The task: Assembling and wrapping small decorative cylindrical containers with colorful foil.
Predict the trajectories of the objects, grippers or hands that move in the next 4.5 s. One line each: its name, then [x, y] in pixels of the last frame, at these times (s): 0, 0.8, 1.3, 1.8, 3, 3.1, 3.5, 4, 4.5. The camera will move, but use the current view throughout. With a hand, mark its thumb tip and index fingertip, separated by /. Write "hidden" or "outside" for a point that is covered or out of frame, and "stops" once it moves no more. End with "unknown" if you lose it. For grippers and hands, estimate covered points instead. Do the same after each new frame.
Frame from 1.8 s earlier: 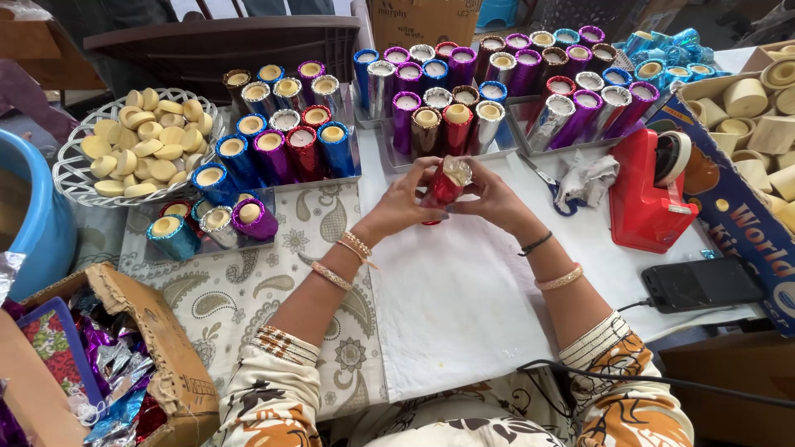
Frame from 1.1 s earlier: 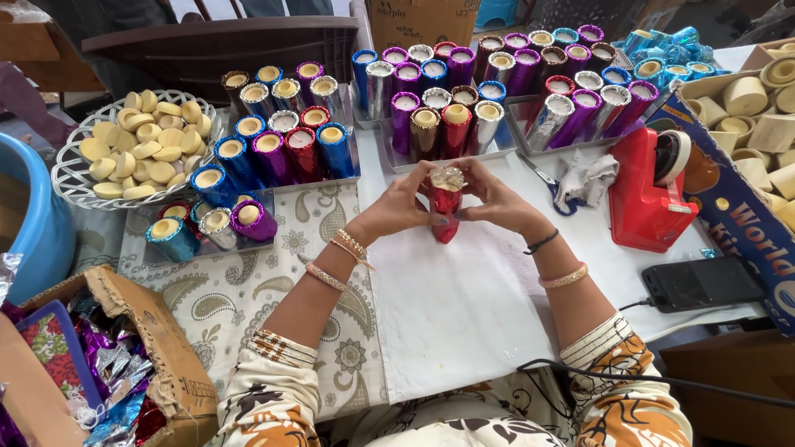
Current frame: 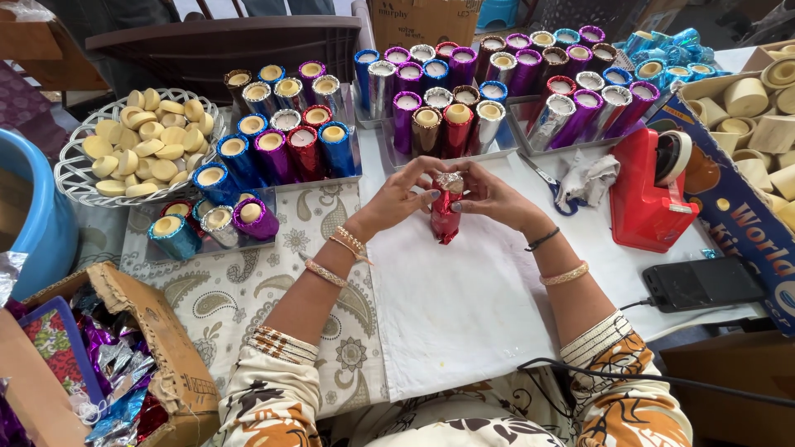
left hand: [440, 196]/[446, 172] [438, 200]/[435, 192] [436, 204]/[436, 197] [443, 208]/[446, 198] [454, 213]/[452, 169] [454, 214]/[449, 172] [456, 210]/[450, 185] [452, 209]/[452, 199] [446, 203]/[448, 187]
right hand: [455, 207]/[445, 170] [446, 207]/[443, 177] [444, 205]/[446, 182] [442, 202]/[444, 187] [471, 177]/[457, 175] [467, 184]/[459, 179] [455, 203]/[458, 183] [462, 203]/[460, 195] [457, 209]/[453, 196]

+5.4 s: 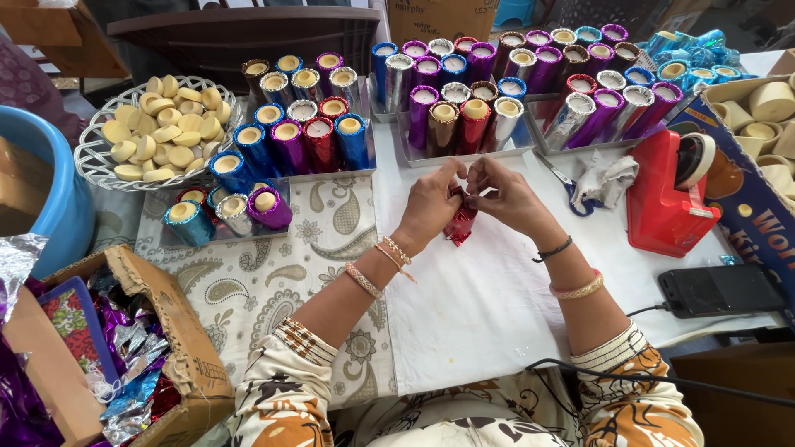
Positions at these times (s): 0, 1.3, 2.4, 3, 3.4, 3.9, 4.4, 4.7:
left hand: [458, 194]/[461, 175] [451, 213]/[462, 177] [452, 216]/[465, 177] [453, 217]/[464, 180] [452, 213]/[460, 193] [455, 224]/[461, 206] stops
right hand: [466, 202]/[474, 183] [466, 210]/[465, 201] [468, 214]/[464, 197] [464, 216]/[466, 207] [478, 225]/[461, 214] [477, 231]/[461, 215] [483, 179]/[479, 185] [462, 195]/[461, 202]

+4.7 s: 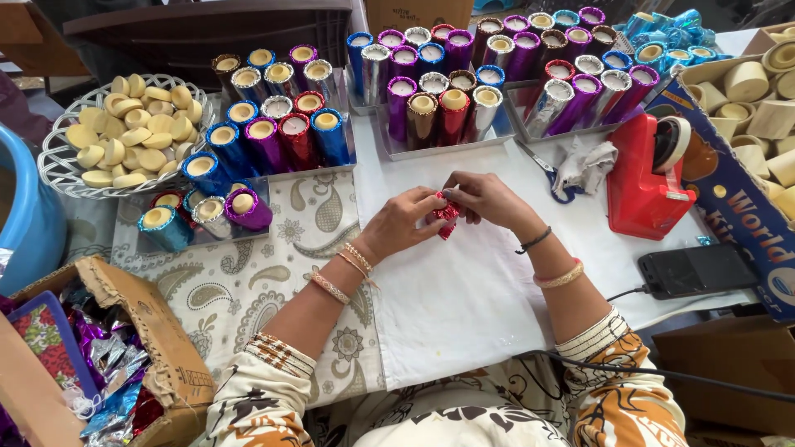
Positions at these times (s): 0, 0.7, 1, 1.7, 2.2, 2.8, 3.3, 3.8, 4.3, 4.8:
piece of clear tape: hidden hidden hidden hidden hidden [684, 182] [674, 195] [674, 199] [650, 206] [451, 187]
left hand: [446, 224]/[444, 205] [440, 216]/[441, 198] [437, 214]/[438, 198] [438, 220]/[444, 192] [437, 221]/[444, 193] [436, 221]/[443, 193] stops
right hand: [447, 191]/[447, 198] [452, 193]/[441, 185] [451, 194]/[442, 185] [596, 165]/[593, 157] [674, 179]/[685, 181] [682, 195]/[692, 197] [671, 204]/[675, 208] [669, 203]/[674, 209] [637, 208]/[642, 210] [452, 187]/[457, 188]

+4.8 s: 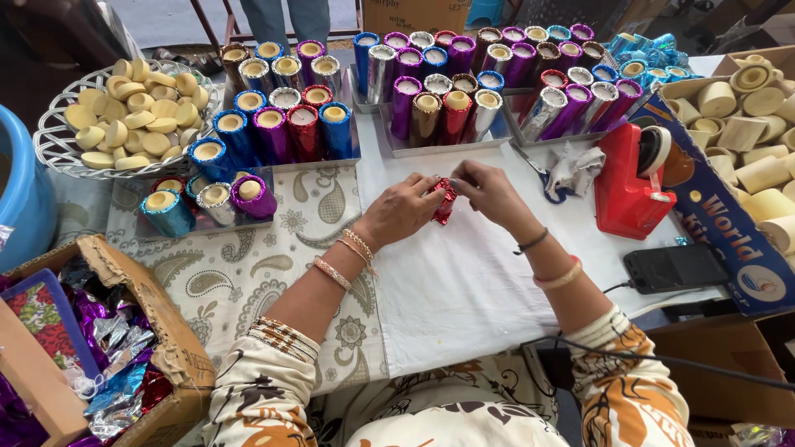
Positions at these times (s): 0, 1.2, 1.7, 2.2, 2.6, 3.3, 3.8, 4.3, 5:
left hand: [436, 209]/[443, 191] [435, 208]/[436, 185] [435, 210]/[437, 186] [438, 209]/[437, 186] [436, 210]/[437, 189] [438, 211]/[441, 185] [436, 209]/[433, 175] [448, 212]/[441, 176] [446, 212]/[437, 198]
right hand: [450, 183]/[454, 184] [443, 190]/[451, 180] [462, 176]/[463, 186] [453, 183]/[457, 193] [451, 189]/[463, 202] [457, 191]/[470, 205] [457, 201]/[453, 202] [455, 200]/[455, 198] [457, 199]/[450, 191]

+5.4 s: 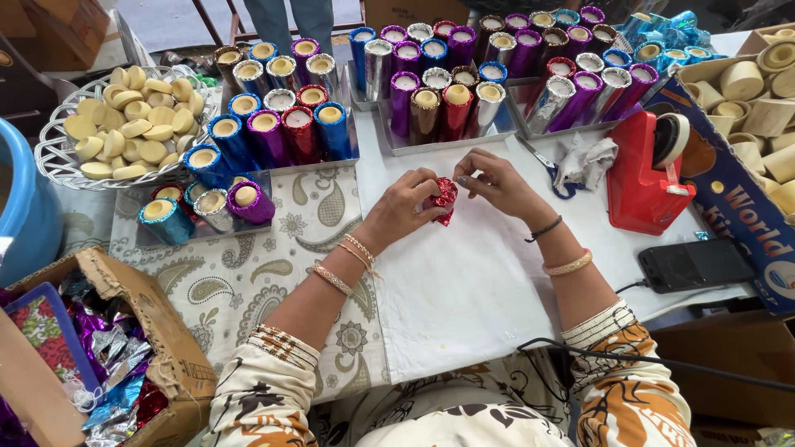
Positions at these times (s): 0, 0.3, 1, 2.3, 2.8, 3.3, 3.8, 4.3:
left hand: [444, 213]/[434, 195] [445, 212]/[444, 193] [447, 210]/[441, 195] [447, 211]/[439, 185] [440, 214]/[439, 206] [442, 214]/[437, 204] [428, 189]/[430, 181] [450, 210]/[441, 168]
right hand: [460, 181]/[458, 178] [457, 202]/[449, 188] [451, 183]/[453, 180] [444, 196]/[449, 178] [454, 175]/[449, 173] [447, 193]/[445, 186] [452, 185]/[447, 178] [457, 181]/[449, 184]

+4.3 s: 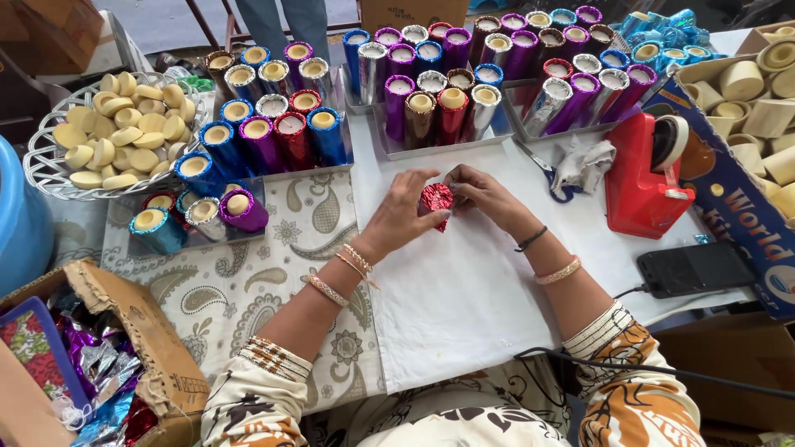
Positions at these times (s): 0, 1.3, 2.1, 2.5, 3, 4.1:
red foil-wrapped cylinder: [435, 204] [420, 193] [422, 198] stops
left hand: [447, 214]/[436, 172] [429, 212]/[426, 163] [435, 217]/[434, 176] [431, 214]/[432, 179] [430, 203]/[430, 178] [430, 205]/[430, 178]
right hand: [453, 184]/[445, 187] [434, 212]/[421, 179] [429, 211]/[424, 184] [431, 203]/[437, 187] [428, 199]/[433, 184] [427, 204]/[426, 190]

